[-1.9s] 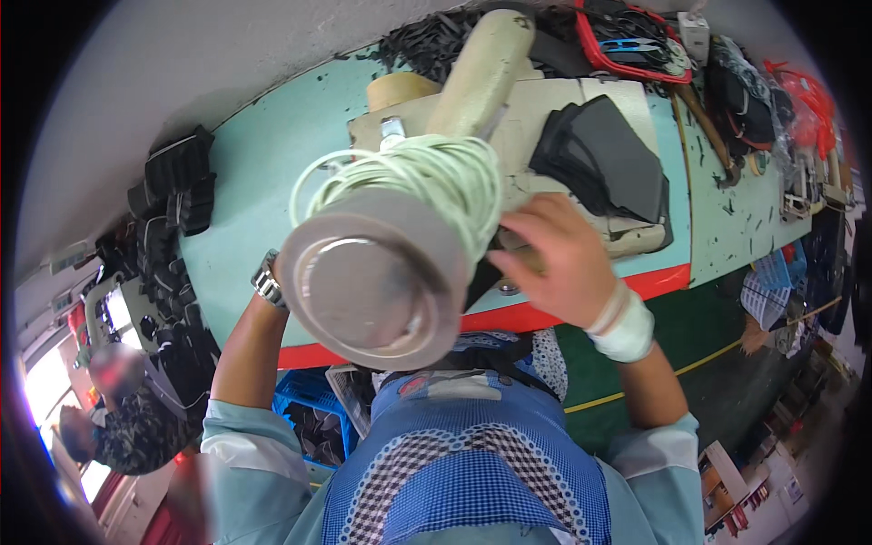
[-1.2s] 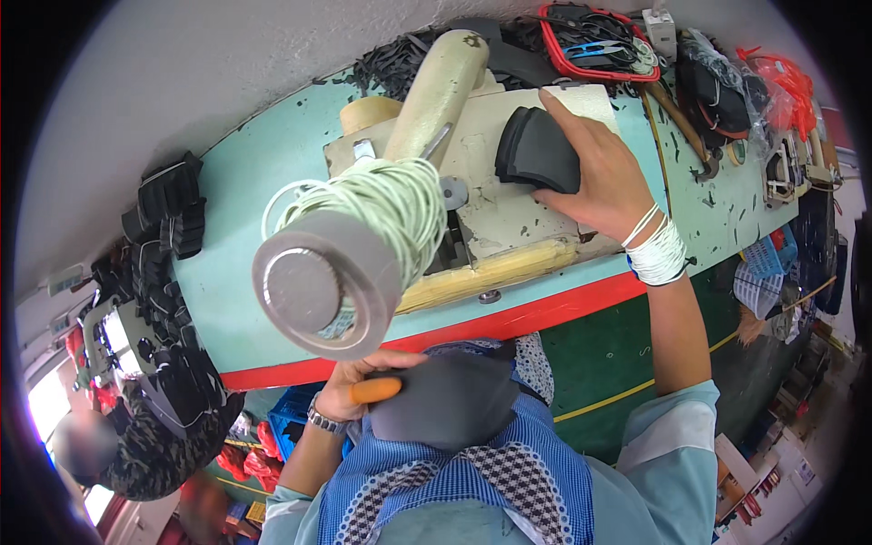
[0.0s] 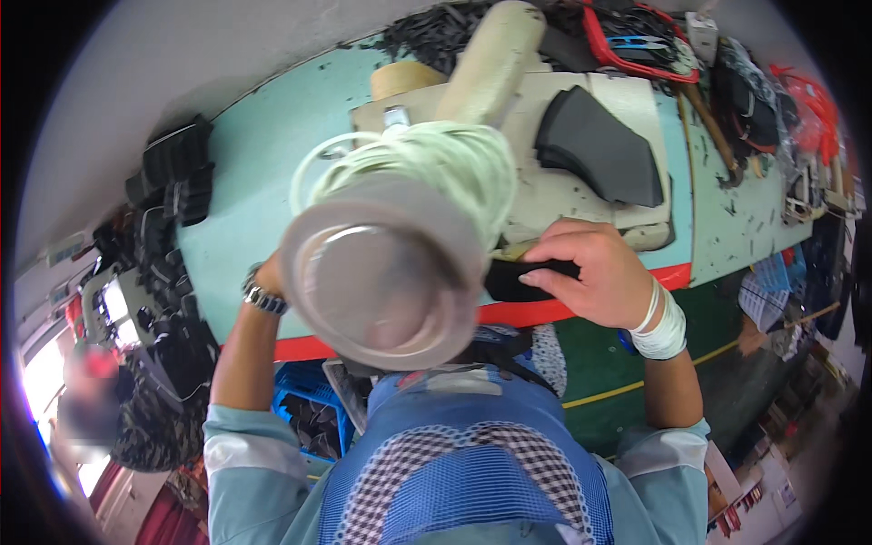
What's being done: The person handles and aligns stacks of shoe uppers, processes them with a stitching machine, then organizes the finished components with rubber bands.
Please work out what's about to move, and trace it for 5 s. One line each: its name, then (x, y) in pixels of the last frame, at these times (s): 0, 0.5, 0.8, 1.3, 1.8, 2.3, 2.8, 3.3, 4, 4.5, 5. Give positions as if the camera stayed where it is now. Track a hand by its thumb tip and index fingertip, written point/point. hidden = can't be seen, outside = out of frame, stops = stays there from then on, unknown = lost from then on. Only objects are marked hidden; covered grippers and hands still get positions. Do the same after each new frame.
stack of dark grey shoe uppers: (597, 147) (597, 147) (597, 147) (597, 147) (597, 147) (597, 147) (597, 147) (597, 147) (602, 152) (556, 250) (480, 352)
small stack of black shoe uppers: hidden hidden (680, 217) (680, 217) (680, 217) (680, 217) (680, 217) (680, 217) (642, 199) (628, 194) (702, 217)
left hand: (370, 255)/(374, 243) (359, 250)/(363, 240) (375, 249)/(378, 236) (387, 264)/(396, 241) (379, 265)/(395, 236) (379, 246)/(389, 244) (394, 272)/(413, 245) (361, 272)/(370, 251) (557, 214)/(556, 194) (542, 224)/(556, 199) (456, 359)/(494, 308)
right hand: (531, 282)/(526, 266) (593, 203)/(594, 167) (485, 247)/(484, 216) (502, 267)/(492, 256) (617, 192)/(621, 170) (516, 222)/(529, 221) (531, 278)/(525, 263) (586, 221)/(581, 196) (623, 132)/(631, 119) (637, 182)/(639, 184) (689, 245)/(705, 207)

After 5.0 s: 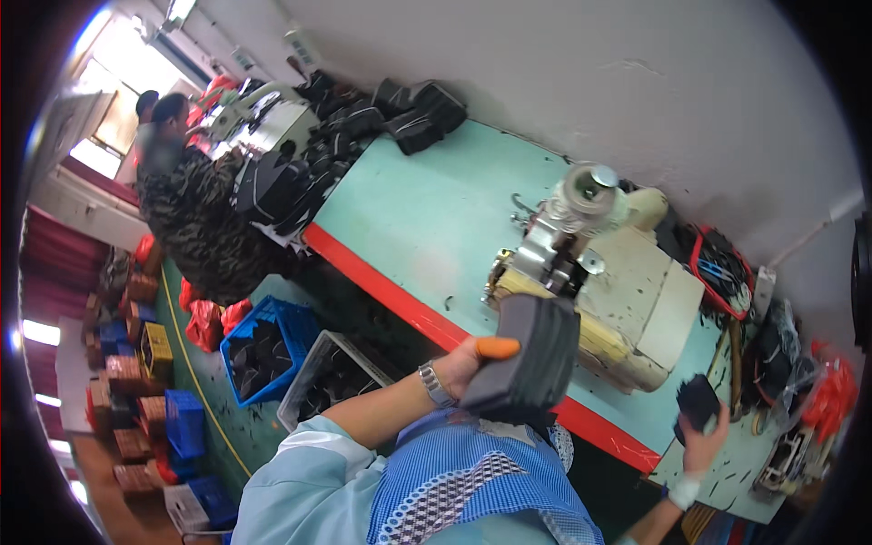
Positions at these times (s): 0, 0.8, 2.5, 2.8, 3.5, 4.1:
stack of dark grey shoe uppers: (525, 357) (383, 256) (401, 176) (391, 191) (304, 196) (280, 232)
small stack of black shoe uppers: (698, 405) (400, 209) (424, 138) (415, 149) (343, 193) (335, 243)
white rubber band: hidden hidden (398, 237) (364, 188) (318, 210) (338, 198)
left hand: (511, 345)/(547, 345) (375, 251)/(399, 225) (379, 245)/(378, 243) (345, 171)/(331, 182) (273, 208)/(325, 190) (249, 225)/(340, 229)
right hand: (679, 417)/(704, 397) (371, 264)/(410, 234) (382, 178)/(433, 156) (388, 220)/(416, 192) (352, 241)/(350, 224) (340, 187)/(348, 205)

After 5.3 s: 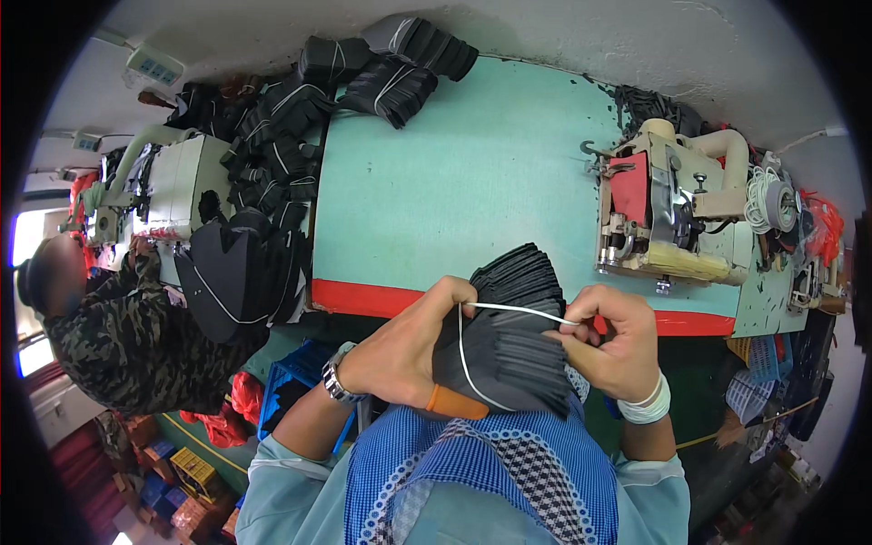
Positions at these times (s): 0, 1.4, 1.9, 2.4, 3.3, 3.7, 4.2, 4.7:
stack of dark grey shoe uppers: (507, 357) (512, 362) (498, 353) (446, 349) (410, 458) (438, 490) hidden hidden
small stack of black shoe uppers: (522, 279) (500, 283) (489, 285) (475, 289) hidden hidden hidden hidden
white rubber band: (497, 308) (475, 341) (471, 368) (448, 365) (410, 448) (425, 488) hidden hidden
left hand: (469, 409)/(468, 311) (481, 411)/(471, 316) (470, 402)/(454, 337) (437, 394)/(437, 321) (407, 481)/(403, 453) (419, 500)/(424, 485) (303, 489)/(303, 472) (403, 148)/(376, 141)
right hand: (549, 335)/(566, 331) (527, 358)/(500, 327) (536, 363)/(519, 348) (516, 365)/(511, 345) (529, 344)/(499, 307) (563, 303)/(556, 298) (573, 307)/(566, 298) (506, 285)/(507, 268)

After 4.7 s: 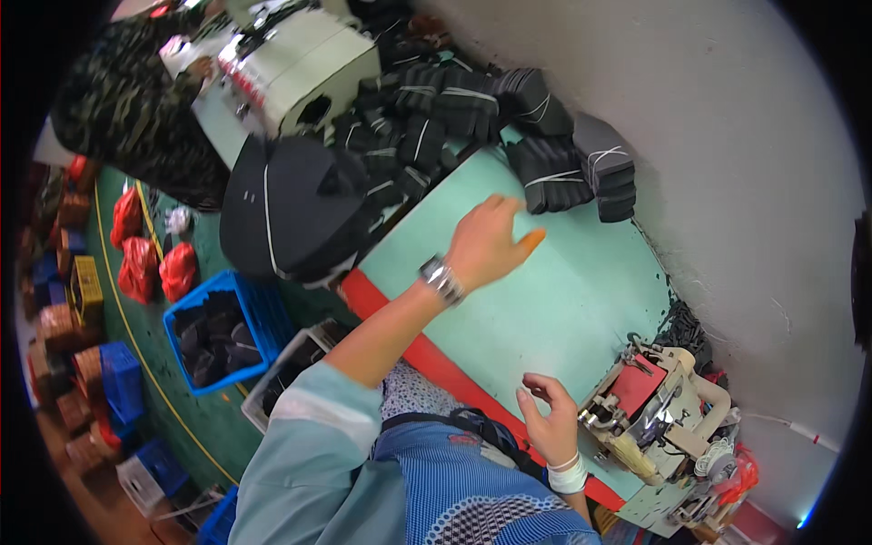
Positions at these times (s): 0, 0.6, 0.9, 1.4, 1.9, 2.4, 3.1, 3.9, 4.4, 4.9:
thick bundle of black shoe uppers: (534, 101) (534, 101) (524, 133) (543, 400) (553, 492) outside outside (486, 425) (493, 331) (481, 306)
white rubber band: (538, 106) (538, 106) (521, 138) (535, 396) (540, 485) outside hidden hidden hidden hidden
left hand: (534, 235)/(516, 205) (495, 114)/(455, 77) (516, 130)/(510, 122) (499, 331)/(519, 356) (587, 509)/(538, 520) outside/(488, 535) (392, 512)/(458, 540) (453, 374)/(500, 398) (476, 307)/(461, 302) (504, 312)/(468, 231)
right hand: (520, 395)/(526, 380) (515, 401)/(522, 395) (534, 384)/(542, 371) (555, 439)/(570, 440) (504, 501)/(495, 501) outside outside (585, 495)/(624, 487) (515, 350)/(506, 353) (501, 317)/(493, 323)

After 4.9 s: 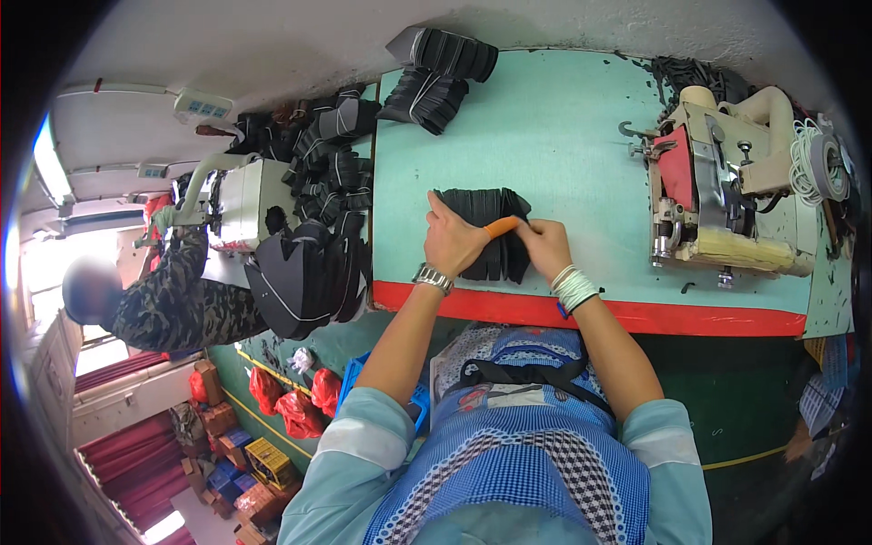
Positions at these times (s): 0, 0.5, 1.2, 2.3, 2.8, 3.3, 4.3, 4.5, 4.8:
thick bundle of black shoe uppers: (485, 234) (456, 235) (456, 239) (437, 255) (442, 254) (465, 232) (450, 252) (447, 257) (457, 260)
small batch of black shoe uppers: hidden (563, 213) (563, 213) (563, 213) (563, 213) (563, 213) (563, 213) (503, 212) (360, 279)
left hand: (502, 223)/(421, 195) (469, 232)/(415, 215) (472, 236)/(402, 206) (449, 249)/(409, 250) (440, 242)/(435, 244) (473, 231)/(431, 223) (459, 237)/(425, 250) (454, 242)/(427, 253) (423, 233)/(450, 249)
right hand: (509, 228)/(514, 238) (470, 252)/(499, 230) (510, 246)/(518, 221) (506, 243)/(523, 224) (459, 258)/(479, 236) (504, 225)/(511, 225) (473, 239)/(473, 240) (538, 201)/(536, 185) (465, 262)/(482, 224)

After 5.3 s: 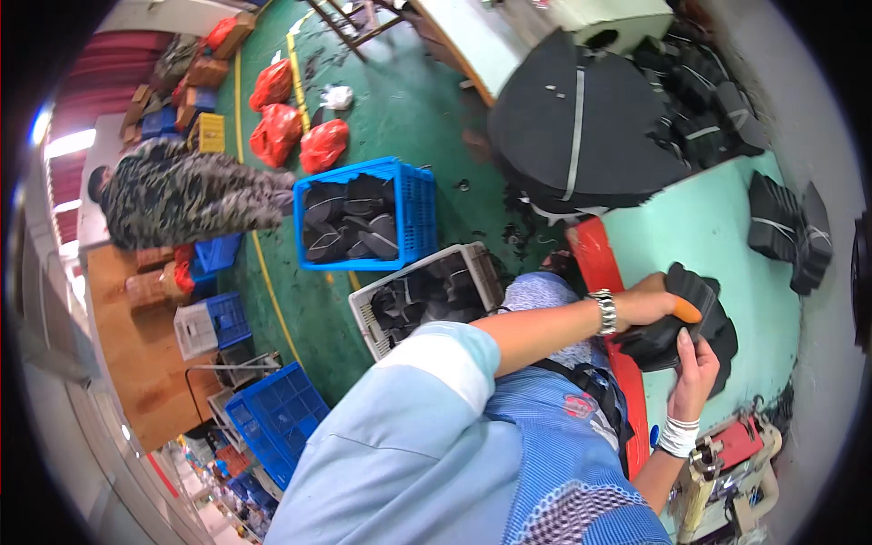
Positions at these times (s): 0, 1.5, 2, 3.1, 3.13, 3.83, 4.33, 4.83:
thick bundle of black shoe uppers: (670, 320) (652, 321) (638, 290) (679, 296) stops
small batch of black shoe uppers: (723, 349) (713, 354) (715, 362) (737, 309) (739, 305) (719, 401) (651, 433) (671, 513)
left hand: (688, 315)/(685, 305) (677, 331)/(678, 310) (672, 295)/(658, 283) (669, 298)/(661, 241) (673, 305)/(667, 246) (704, 356)/(729, 283) (657, 458)/(731, 399) (639, 519)/(695, 496)
right hand: (673, 333)/(671, 324) (699, 358)/(706, 340) (682, 326)/(697, 318) (707, 319)/(704, 326) (709, 311)/(709, 318) (713, 413)/(724, 386) (671, 442)/(663, 372) (646, 507)/(647, 442)

